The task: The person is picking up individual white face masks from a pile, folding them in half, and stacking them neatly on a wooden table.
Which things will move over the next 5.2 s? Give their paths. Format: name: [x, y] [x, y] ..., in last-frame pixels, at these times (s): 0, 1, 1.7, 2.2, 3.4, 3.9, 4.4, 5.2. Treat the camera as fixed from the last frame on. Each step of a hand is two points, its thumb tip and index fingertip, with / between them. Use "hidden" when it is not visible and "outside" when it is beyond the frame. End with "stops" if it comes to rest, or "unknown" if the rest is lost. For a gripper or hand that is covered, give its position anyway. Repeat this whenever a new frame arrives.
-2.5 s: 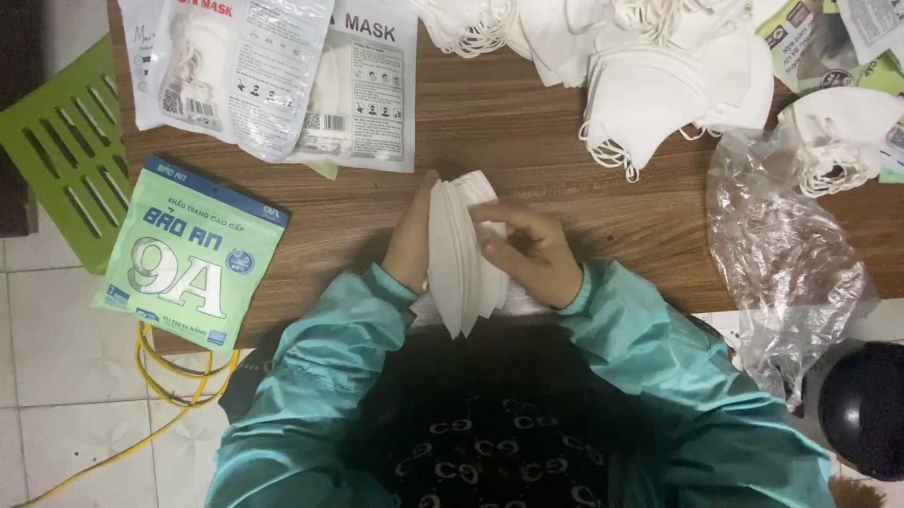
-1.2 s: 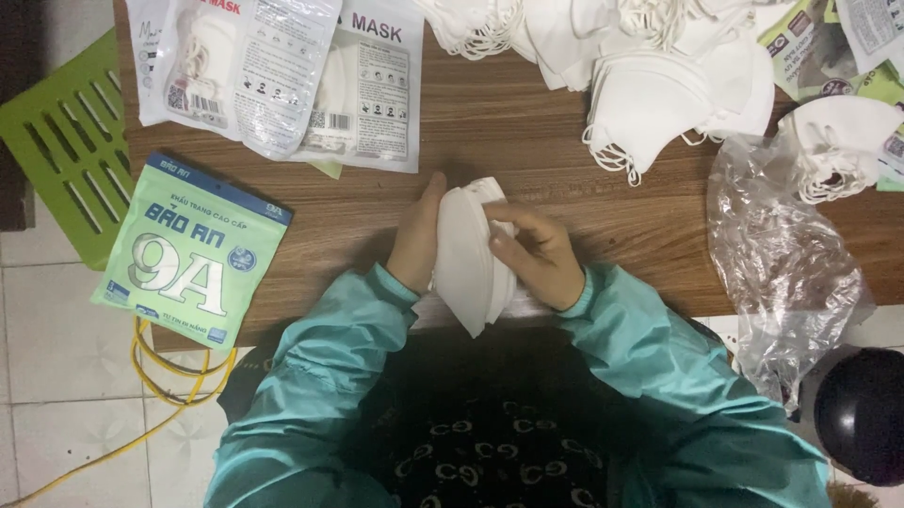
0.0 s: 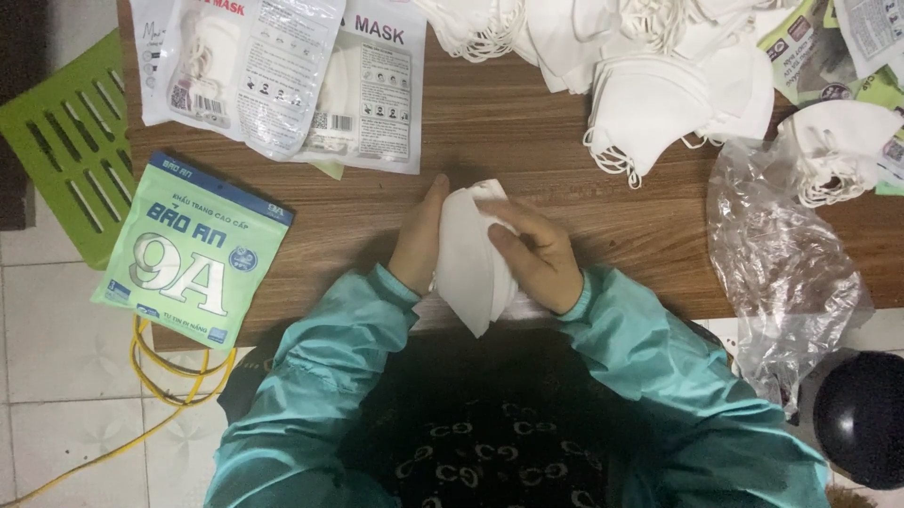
stack of folded white masks: [475, 254] [566, 133] [460, 185] [480, 187] [474, 201] [345, 134] [420, 242] [677, 184]
9A mask pouch with purple lettering: hidden hidden hidden outside outside [678, 152] [557, 303] [496, 256]
left hand: [441, 178]/[459, 199] [429, 169]/[445, 183] [461, 218]/[455, 205] [498, 221]/[480, 194] [467, 237]/[472, 229] [388, 176]/[372, 164] [437, 286]/[433, 271] [539, 256]/[514, 218]
right hand: [496, 228]/[481, 204] [522, 176]/[526, 130] [479, 205]/[502, 136] [486, 218]/[513, 145] [843, 99]/outside [559, 159]/[582, 125] [524, 232]/[493, 210] [671, 208]/[695, 167]

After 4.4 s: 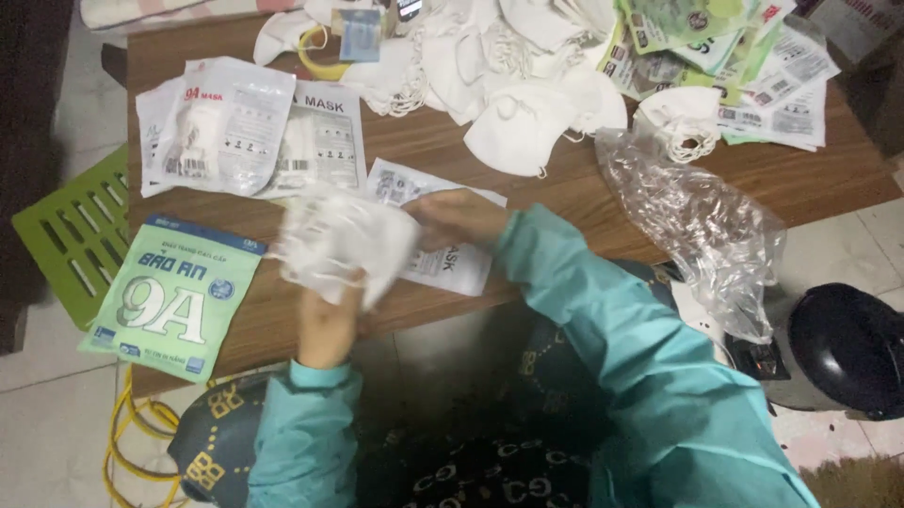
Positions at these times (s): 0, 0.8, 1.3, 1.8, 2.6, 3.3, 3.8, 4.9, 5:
stack of folded white masks: [343, 247] [523, 154] [420, 238] [401, 260] [373, 289] [336, 324] [67, 373] [115, 283] [115, 283]
9A mask pouch with purple lettering: [435, 229] [401, 236] [372, 256] [331, 293] [329, 309] [362, 328] [92, 360] [144, 272] [144, 272]
white face mask: [514, 133] [514, 133] [514, 133] [514, 133] [514, 133] [514, 133] [514, 133] [485, 151] [486, 141]
left hand: [365, 282]/[361, 273] [457, 252]/[430, 230] [438, 265]/[429, 259] [379, 275]/[376, 270] [388, 301]/[385, 265] [316, 340]/[301, 317] [105, 382]/[81, 398] [352, 236]/[333, 221] [380, 229]/[369, 213]
right hand: [414, 205]/[397, 208] [524, 169]/[533, 141] [409, 240]/[411, 210] [397, 272]/[399, 247] [394, 294]/[392, 277] [360, 302]/[344, 279] [363, 279]/[356, 258] [483, 157]/[473, 143] [463, 166]/[438, 142]

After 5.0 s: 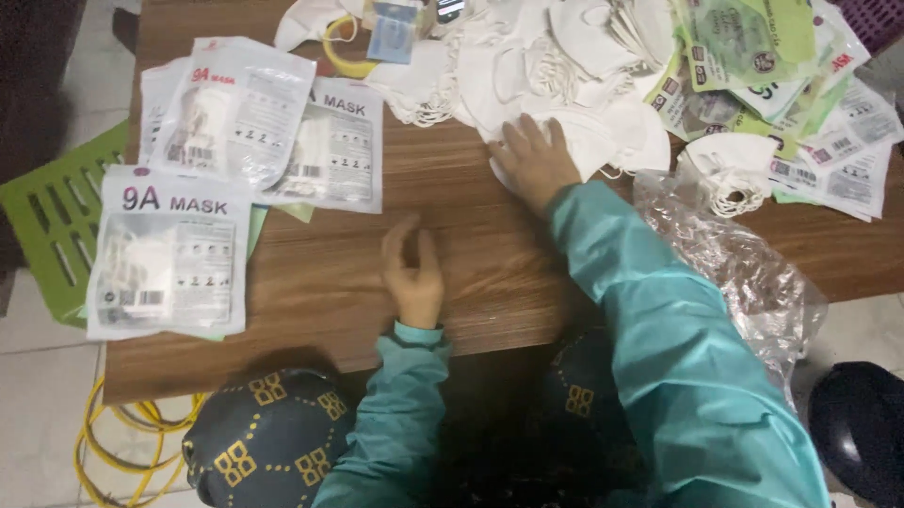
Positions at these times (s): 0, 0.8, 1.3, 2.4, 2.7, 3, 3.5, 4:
white face mask: [544, 152] [451, 225] [429, 261] [470, 269] [470, 267] [467, 267] [451, 265] [459, 276]
white face mask: hidden [560, 150] [560, 150] [546, 153] [545, 152] [544, 153] [492, 242] [461, 269]
left hand: [422, 235]/[415, 218] [412, 229]/[412, 215] [428, 232]/[437, 229] [436, 246]/[450, 244] [434, 245]/[447, 240] stops
right hand: [514, 175]/[492, 145] [474, 199]/[479, 196] [444, 242]/[424, 213] [556, 166]/[568, 136] [552, 166]/[567, 130] [552, 159]/[557, 144] [494, 207]/[492, 199] [459, 243]/[466, 243]

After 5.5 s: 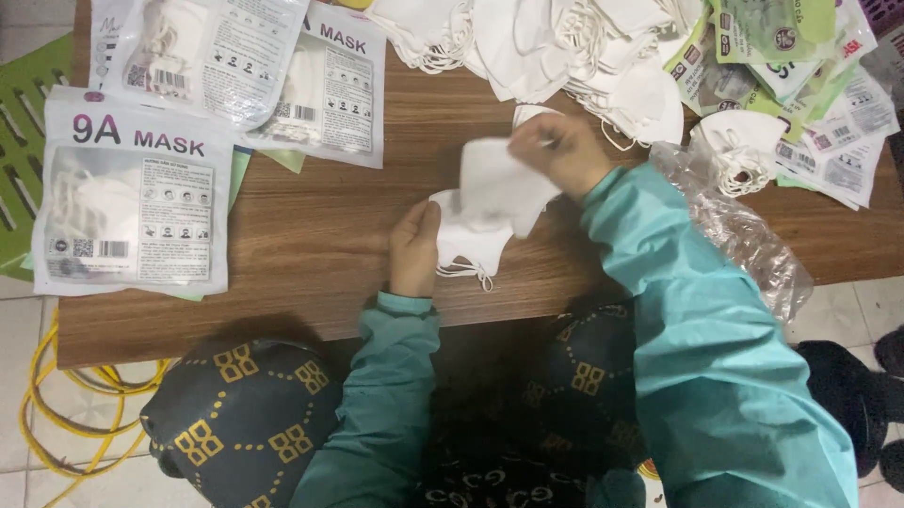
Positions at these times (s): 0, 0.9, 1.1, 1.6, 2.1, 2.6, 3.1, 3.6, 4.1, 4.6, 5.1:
white face mask: [504, 183] [475, 224] [477, 227] [477, 227] [479, 229] [483, 230] hidden hidden hidden hidden hidden
white face mask: [537, 119] [537, 119] [541, 145] [533, 156] [535, 157] [530, 151] [483, 227] stops
right hand: [511, 144]/[508, 138] [505, 159]/[506, 151] [545, 153]/[562, 119] [531, 163]/[537, 125] [534, 159]/[538, 134] [538, 123]/[536, 112] [468, 193]/[471, 190] [515, 146]/[516, 140] [528, 162]/[547, 135] [537, 147]/[547, 128] [542, 122]/[546, 110]

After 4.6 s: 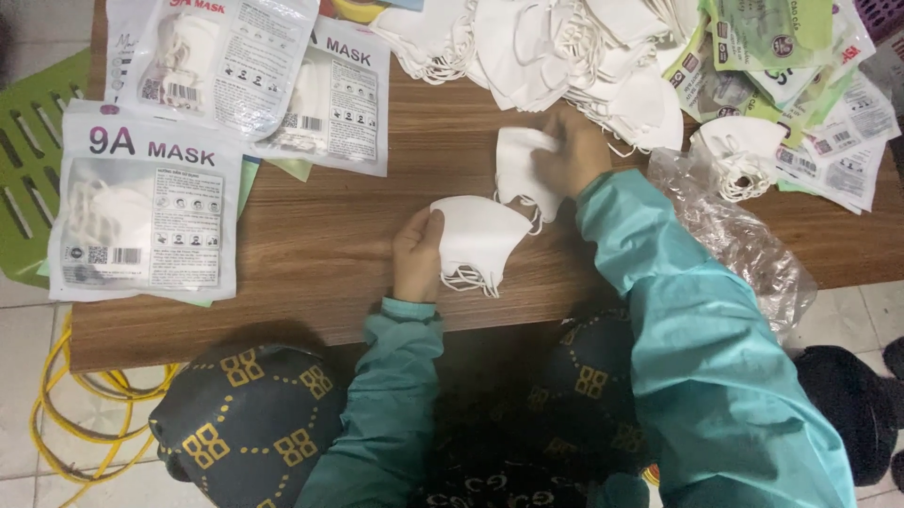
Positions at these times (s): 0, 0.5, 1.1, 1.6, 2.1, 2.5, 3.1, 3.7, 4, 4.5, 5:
white face mask: [530, 165] [529, 160] [497, 223] [484, 227] [487, 220] [483, 177] [488, 227] [484, 228] [483, 227] [478, 223] hidden
white face mask: hidden hidden [549, 155] [549, 155] [549, 155] [549, 155] [549, 155] [549, 155] [538, 167] [538, 124] [492, 207]
left hand: [440, 212]/[446, 203] [439, 211]/[445, 203] [437, 208]/[444, 200] [440, 205]/[446, 198] [436, 207]/[445, 199] [443, 212]/[444, 202] [434, 213]/[430, 197] [452, 226]/[460, 215] [455, 228]/[456, 209] [448, 224]/[457, 211] [438, 208]/[452, 204]
right hand: [537, 154]/[546, 136] [541, 130]/[545, 118] [485, 183]/[485, 178] [475, 194]/[476, 190] [482, 178]/[478, 178] [497, 153]/[489, 153] [477, 190]/[477, 185] [521, 156]/[520, 144] [539, 166]/[554, 139] [555, 112]/[563, 89] [478, 194]/[473, 179]

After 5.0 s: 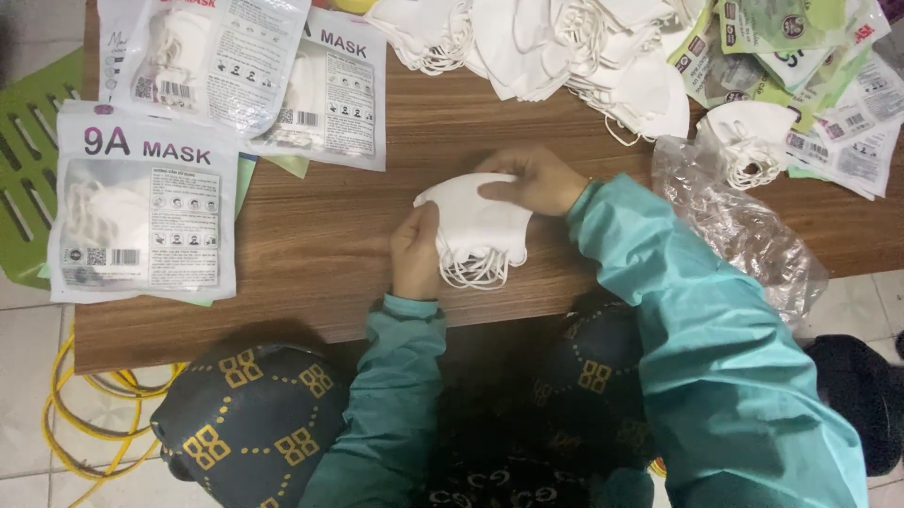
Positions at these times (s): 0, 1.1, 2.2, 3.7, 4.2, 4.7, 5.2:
white face mask: [476, 213] [459, 212] [504, 181] [478, 204] hidden hidden hidden
small bunch of white masks: [520, 51] [520, 51] [526, 21] [529, 150] stops
white face mask: hidden hidden hidden [541, 135] [483, 230] [468, 221] [462, 219]
left hand: [436, 205]/[450, 200] [438, 197]/[441, 192] [447, 206]/[447, 195] [434, 217]/[443, 201] [448, 217]/[450, 211] [428, 210]/[428, 201] [419, 206]/[423, 190]
right hand: [476, 189]/[471, 174] [503, 188]/[504, 194] [541, 66]/[528, 27] [551, 106]/[553, 93] [467, 193]/[460, 183] [524, 150]/[532, 100] [529, 144]/[548, 94]

